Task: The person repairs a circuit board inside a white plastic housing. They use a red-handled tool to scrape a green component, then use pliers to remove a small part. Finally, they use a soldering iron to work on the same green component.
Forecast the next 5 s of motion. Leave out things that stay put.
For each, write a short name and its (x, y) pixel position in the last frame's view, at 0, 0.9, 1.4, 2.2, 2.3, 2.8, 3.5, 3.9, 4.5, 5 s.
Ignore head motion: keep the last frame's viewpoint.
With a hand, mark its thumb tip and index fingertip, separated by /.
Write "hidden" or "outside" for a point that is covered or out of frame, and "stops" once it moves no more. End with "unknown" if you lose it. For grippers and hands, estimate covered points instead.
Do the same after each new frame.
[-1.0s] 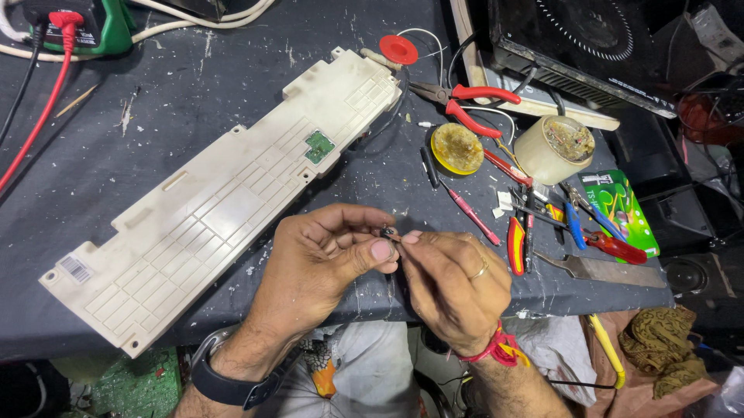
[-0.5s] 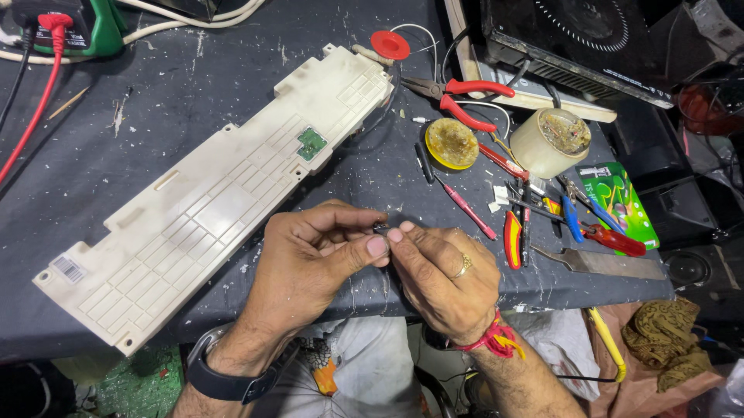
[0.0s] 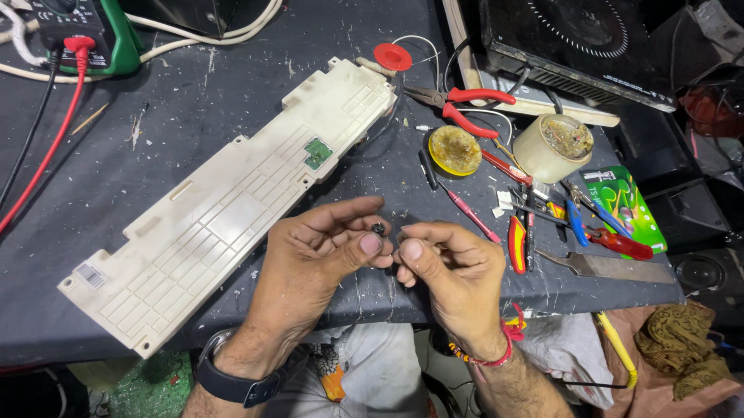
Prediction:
small black electronic component: (379, 229) (382, 234) (376, 235) (375, 236) (375, 236) (380, 240) stops
small thin metal piece: (400, 236) (390, 234) (385, 234) (383, 235) (383, 235) hidden hidden hidden hidden hidden
left hand: (375, 239)/(379, 211) (373, 236)/(379, 220) (372, 237)/(371, 220) (371, 236)/(366, 215) (372, 237)/(366, 213) (379, 241)/(368, 214) (378, 241)/(367, 213) (378, 241)/(365, 213) (378, 241)/(364, 215) (379, 245)/(363, 226)
right hand: (411, 245)/(407, 232) (405, 246)/(401, 235) (403, 246)/(392, 236) (400, 249)/(388, 240) (400, 250)/(388, 241) (398, 248)/(389, 247) (399, 244)/(394, 244) (401, 248)/(393, 246) (398, 246)/(393, 243) (396, 255)/(394, 253)

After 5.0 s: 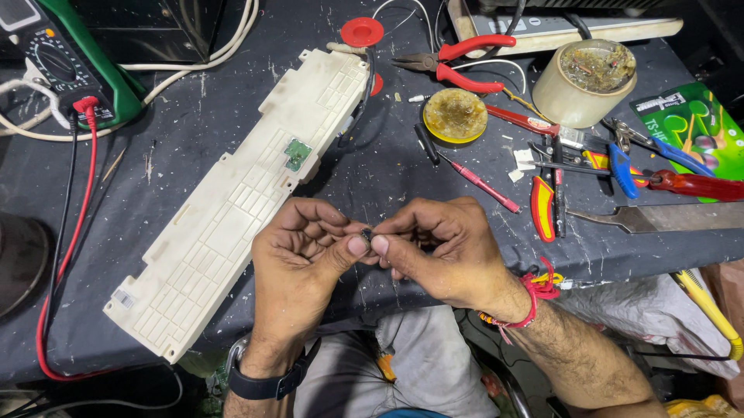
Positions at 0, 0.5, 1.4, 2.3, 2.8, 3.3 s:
small thin metal piece: hidden hidden (376, 219) (379, 228) (382, 235) (386, 236)
left hand: (360, 236)/(344, 218) (363, 238)/(351, 209) (361, 233)/(348, 198) (365, 239)/(345, 192) (369, 243)/(347, 206) (374, 245)/(350, 215)
right hand: (379, 243)/(379, 241) (391, 238)/(387, 234) (396, 226)/(388, 215) (400, 230)/(396, 231) (398, 242)/(396, 238) (398, 246)/(398, 242)

